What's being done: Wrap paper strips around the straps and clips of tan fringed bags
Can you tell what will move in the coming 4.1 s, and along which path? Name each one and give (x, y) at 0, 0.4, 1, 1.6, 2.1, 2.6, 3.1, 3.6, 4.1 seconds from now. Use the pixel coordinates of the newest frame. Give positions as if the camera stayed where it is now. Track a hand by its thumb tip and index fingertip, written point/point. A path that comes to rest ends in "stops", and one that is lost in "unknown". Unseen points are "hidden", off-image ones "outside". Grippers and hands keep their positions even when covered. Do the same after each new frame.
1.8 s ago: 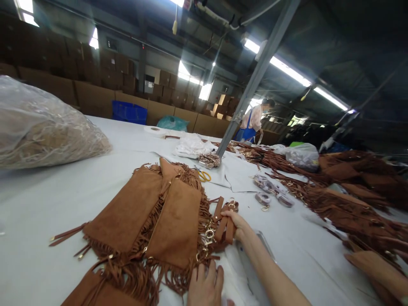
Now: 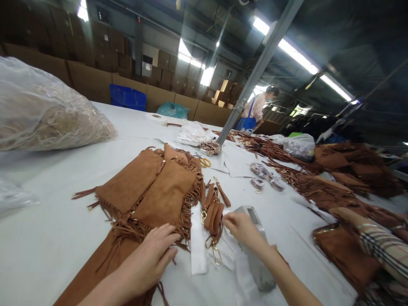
tan fringed bag: (105, 272) (105, 272) (105, 272) outside outside outside outside outside outside
tan wrist strap with gold clip: hidden (215, 228) outside outside outside hidden outside outside outside
left hand: (175, 250)/(184, 241) outside unknown
right hand: (225, 222)/(221, 225) (213, 234)/(210, 234) outside/(176, 289) outside unknown

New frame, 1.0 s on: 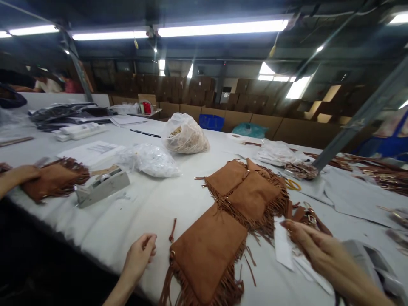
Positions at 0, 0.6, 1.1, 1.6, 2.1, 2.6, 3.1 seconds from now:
tan fringed bag: (207, 253) (194, 251) (220, 272) (220, 276) (219, 267) (222, 263) (222, 260)
tan wrist strap with gold clip: (295, 231) (222, 272) outside (206, 305) (199, 246) (191, 229) (186, 228)
left hand: (158, 234)/(158, 237) (176, 253)/(172, 252) (188, 260)/(188, 246) (201, 269)/(201, 288) (184, 234)/(184, 235) (182, 229)/(187, 231) (182, 231)/(187, 235)
right hand: (289, 225)/(284, 228) (217, 240)/(216, 246) outside (205, 294)/(197, 274) (201, 238)/(199, 249) (192, 224)/(189, 223) (187, 222)/(182, 224)

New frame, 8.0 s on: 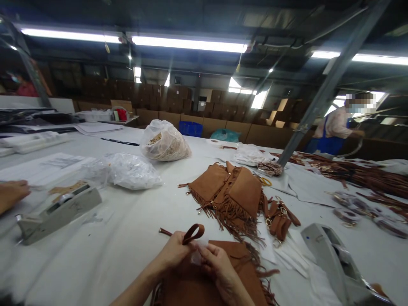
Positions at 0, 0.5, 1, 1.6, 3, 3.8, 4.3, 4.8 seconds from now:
tan wrist strap with gold clip: (193, 235) (194, 222) (201, 234) (189, 231) (189, 207) (193, 213) (191, 209) (198, 210)
white paper strip: (201, 248) (211, 235) (209, 233) (202, 212) (185, 215) (185, 219) (185, 218) (223, 185)
left hand: (199, 242)/(191, 249) (194, 226)/(199, 227) (199, 232)/(201, 242) (189, 222)/(186, 208) (179, 228)/(180, 232) (173, 223)/(176, 228) (177, 226)/(180, 230) (179, 224)/(179, 229)
right hand: (201, 246)/(198, 251) (216, 231)/(214, 229) (214, 226)/(211, 226) (196, 218)/(193, 218) (182, 218)/(182, 230) (179, 225)/(181, 235) (179, 225)/(179, 232) (219, 187)/(219, 188)

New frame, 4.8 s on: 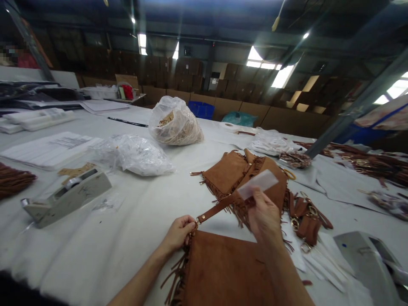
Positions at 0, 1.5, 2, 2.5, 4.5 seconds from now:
tan fringed bag: (229, 272) (229, 272) (223, 266) (216, 260) (197, 245)
tan wrist strap with gold clip: (219, 208) (168, 227) (163, 221) stops
white paper strip: (258, 184) (231, 233) (232, 230) (234, 226) (199, 223)
left hand: (197, 223)/(196, 228) (164, 216)/(164, 198) unknown
right hand: (254, 187)/(250, 187) (232, 237)/(230, 234) unknown

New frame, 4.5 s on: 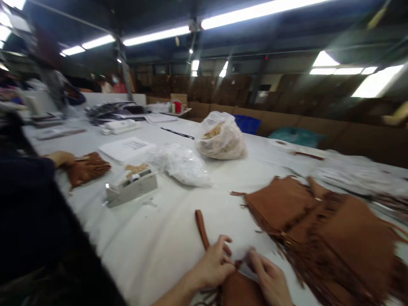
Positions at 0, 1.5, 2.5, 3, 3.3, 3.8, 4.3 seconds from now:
tan fringed bag: (242, 292) outside outside outside outside outside outside
white paper strip: (247, 263) (244, 256) (260, 267) (266, 270) (267, 270) (273, 281) (282, 286)
left hand: (239, 271)/(239, 244) (238, 267)/(244, 264) (254, 279)/(251, 284) (255, 292)/(261, 286) outside/(258, 283) (255, 290)/(261, 292) (261, 288)/(260, 297)
right hand: (256, 256)/(257, 275) (245, 272)/(236, 259) (256, 276)/(247, 266) (257, 277)/(253, 277) (261, 282)/(256, 280) (260, 283)/(258, 283) (268, 287)/(265, 283)

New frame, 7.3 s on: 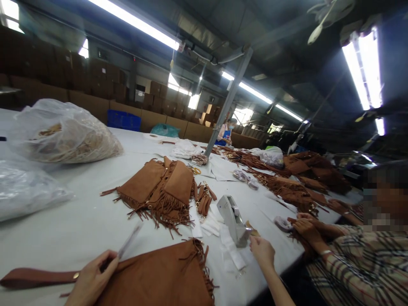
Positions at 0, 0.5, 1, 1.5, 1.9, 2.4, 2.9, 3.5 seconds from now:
tan fringed bag: (159, 279) (152, 285) (135, 281) (137, 279) (137, 279) (136, 272) (135, 270) (140, 270)
white paper strip: (129, 241) (130, 238) (125, 235) (128, 235) (132, 234) (127, 230) (122, 231) (130, 230)
piece of clear tape: (249, 233) (190, 240) (114, 251) hidden hidden hidden hidden hidden
left hand: (120, 257)/(118, 265) (116, 251)/(116, 259) (114, 251)/(115, 256) (114, 252)/(116, 256) (115, 248)/(116, 248) (116, 250)/(120, 253) (115, 243)/(116, 251) (110, 250)/(116, 252)
right hand: (251, 237)/(249, 246) (196, 242)/(196, 248) (117, 248)/(122, 257) (118, 250)/(123, 256) (118, 249)/(125, 256) (119, 246)/(118, 250) (126, 238)/(119, 245) (115, 241)/(116, 246)

